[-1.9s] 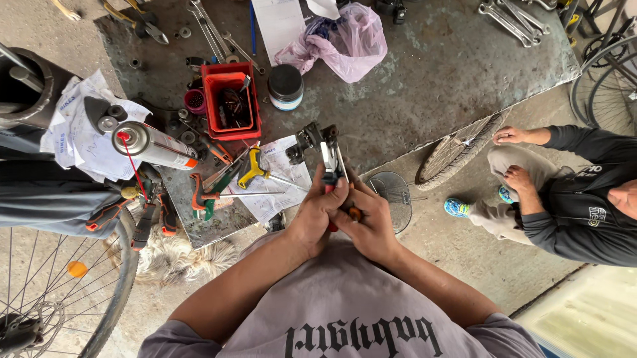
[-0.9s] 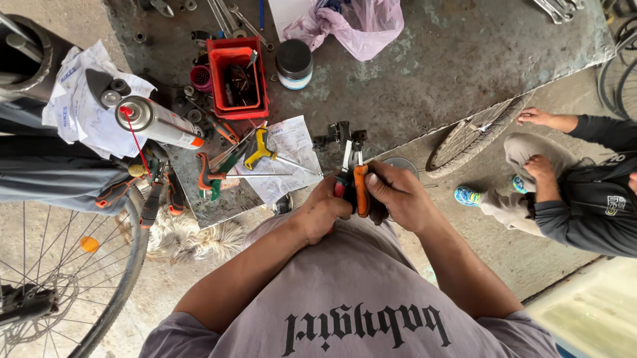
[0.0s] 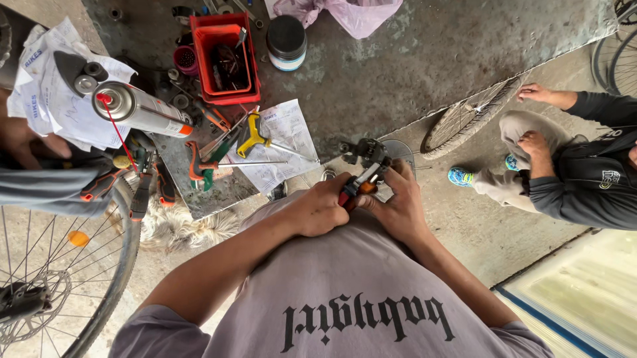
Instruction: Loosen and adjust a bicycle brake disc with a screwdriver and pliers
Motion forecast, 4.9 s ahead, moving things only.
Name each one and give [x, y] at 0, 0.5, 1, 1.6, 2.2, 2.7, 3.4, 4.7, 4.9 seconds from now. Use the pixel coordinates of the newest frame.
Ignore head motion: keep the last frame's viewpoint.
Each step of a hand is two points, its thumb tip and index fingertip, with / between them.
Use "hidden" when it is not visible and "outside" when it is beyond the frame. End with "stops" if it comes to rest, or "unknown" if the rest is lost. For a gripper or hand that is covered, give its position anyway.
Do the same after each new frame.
red and black handled pliers: [353, 187] [351, 182] [353, 185] [343, 157] [332, 136] [295, 104] hidden [286, 101] [286, 101]
orange T-handle hex key: [367, 187] [359, 193] [360, 199] [359, 172] [374, 123] [401, 122] [389, 141] [416, 185] [421, 199]
black disc brake caliper: [365, 154] [360, 149] [361, 153] [355, 125] [334, 99] [321, 58] [324, 73] [331, 196] [336, 206]
left hand: [345, 213]/[357, 196] [343, 208]/[352, 192] [340, 213]/[346, 199] [342, 185]/[339, 170] [336, 167]/[340, 150] [289, 119]/[285, 89] [330, 82]/[326, 66] [329, 191]/[340, 180] [337, 202]/[347, 189]
right hand: [353, 198]/[370, 174] [361, 196]/[376, 202] [364, 195]/[375, 205] [369, 174]/[383, 181] [362, 96]/[358, 98] [391, 100]/[389, 85] [382, 127]/[388, 115] [395, 194]/[398, 184] [400, 203]/[398, 187]

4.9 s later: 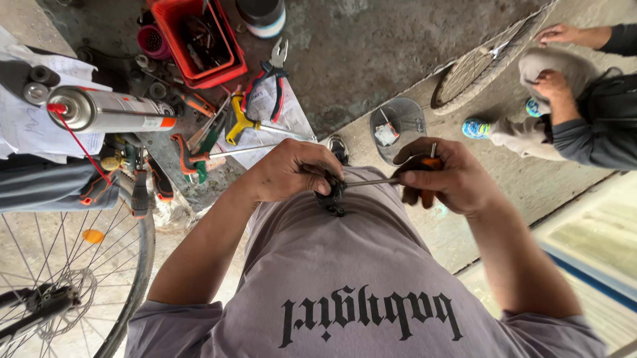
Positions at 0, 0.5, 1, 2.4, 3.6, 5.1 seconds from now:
orange T-handle hex key: [428, 174] [413, 202] [392, 180] [386, 175] [408, 169] [568, 150]
black disc brake caliper: [331, 193] [351, 195] [350, 217] [322, 220] [280, 164] [279, 148]
left hand: [333, 188]/[344, 172] [364, 193]/[366, 185] [355, 193]/[340, 212] [297, 202]/[302, 200] [258, 158]/[281, 133] [265, 120]/[294, 134]
right hand: [404, 180]/[401, 162] [404, 200]/[394, 209] [391, 179]/[393, 182] [324, 251]/[310, 200] [426, 165]/[414, 180] [453, 101]/[468, 96]

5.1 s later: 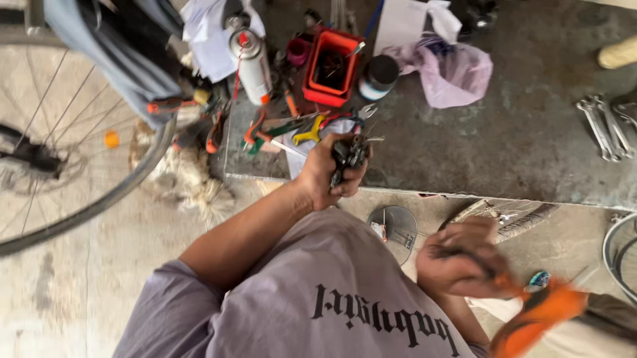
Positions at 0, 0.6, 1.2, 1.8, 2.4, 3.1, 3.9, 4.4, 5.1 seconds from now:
orange T-handle hex key: [532, 308] [455, 166] [394, 136] [394, 136] [394, 136] [394, 136] [394, 136] [394, 136] [402, 257]
black disc brake caliper: [348, 157] [350, 156] [360, 166] [316, 191] [269, 245] [233, 294] [236, 298] [241, 284] [236, 292]
left hand: [353, 134]/[364, 156] [351, 128]/[361, 144] [357, 141]/[373, 147] [299, 165]/[319, 163] [258, 240]/[280, 211] [212, 286]/[234, 265] [243, 307]/[232, 298] [246, 289]/[241, 274] [261, 288]/[237, 287]
right hand: [462, 223]/[476, 224] [440, 192]/[440, 186] [376, 178]/[382, 170] [368, 201]/[366, 189] [266, 289]/[278, 226] [255, 285]/[259, 273] [258, 292]/[270, 288] [376, 177]/[390, 177] [369, 264]/[381, 236]

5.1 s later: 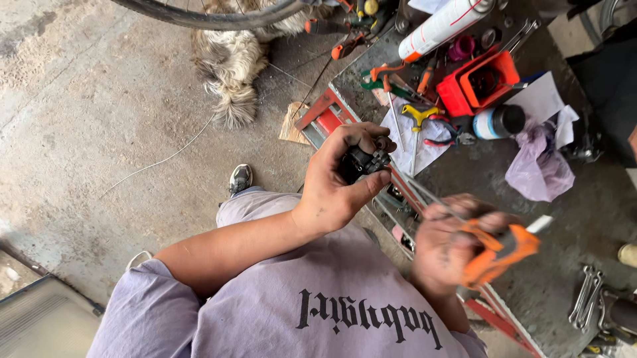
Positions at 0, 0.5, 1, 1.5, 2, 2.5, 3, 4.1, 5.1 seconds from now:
orange T-handle hex key: [495, 249] [466, 243] [416, 229] [364, 202] [363, 211] [335, 229] [329, 229] [322, 200] [323, 212]
black disc brake caliper: [362, 162] [359, 163] [321, 161] [313, 151] [316, 151] [339, 172] [322, 179] [282, 198] [283, 213]
left hand: [389, 176]/[370, 158] [384, 177]/[367, 160] [342, 168]/[331, 157] [328, 161]/[323, 144] [324, 162]/[330, 159] [284, 176]/[323, 167] [285, 183]/[308, 158] [286, 203]/[301, 186] [283, 217]/[289, 206]
right hand: [460, 234]/[487, 221] [440, 229]/[460, 219] [435, 235]/[386, 192] [340, 204]/[353, 188] [339, 202]/[340, 193] [335, 205]/[334, 203] [336, 212]/[346, 201] [289, 218]/[292, 216] [295, 204]/[295, 203]

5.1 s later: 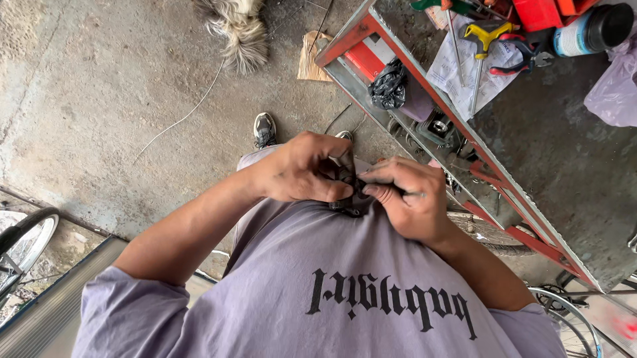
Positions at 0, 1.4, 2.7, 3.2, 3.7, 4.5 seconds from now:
orange T-handle hex key: [396, 189] [477, 220] [478, 187] [492, 197] [475, 204] [460, 198]
black disc brake caliper: [348, 191] [477, 162] [518, 152] [514, 145] [501, 145] [485, 144]
left hand: [347, 194]/[351, 180] [455, 192]/[470, 173] [497, 174]/[491, 168] [489, 161]/[479, 156] [470, 164]/[466, 163] [466, 157]/[457, 145]
right hand: [364, 182]/[362, 180] [509, 161]/[465, 144] [563, 153]/[513, 113] [538, 166]/[513, 104] [478, 175]/[494, 109] [458, 169]/[483, 106]

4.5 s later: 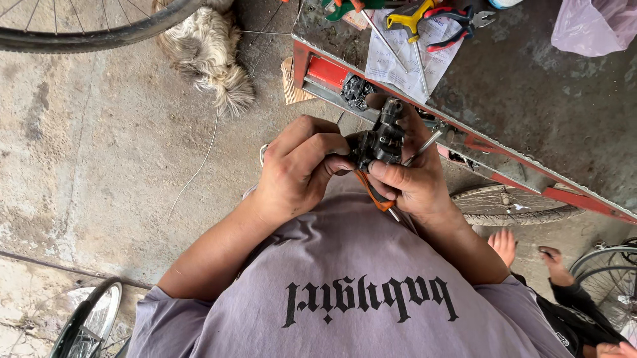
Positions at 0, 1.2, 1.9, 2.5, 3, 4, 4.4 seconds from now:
orange T-handle hex key: [380, 195] [357, 227] [321, 300] [371, 354] outside outside outside
black disc brake caliper: [379, 139] [366, 170] [345, 260] [387, 304] [389, 319] [389, 324] [397, 331]
left hand: [353, 160]/[348, 150] [340, 178]/[338, 176] [324, 267]/[321, 263] [367, 297]/[361, 295] [364, 309]/[358, 311] [370, 336]/[388, 307] outside/[404, 331]
right hand: [369, 168]/[375, 102] [348, 190]/[369, 146] [326, 261]/[358, 229] [375, 317]/[410, 284] [379, 344]/[410, 300] outside/[406, 305] [381, 342]/[421, 294]

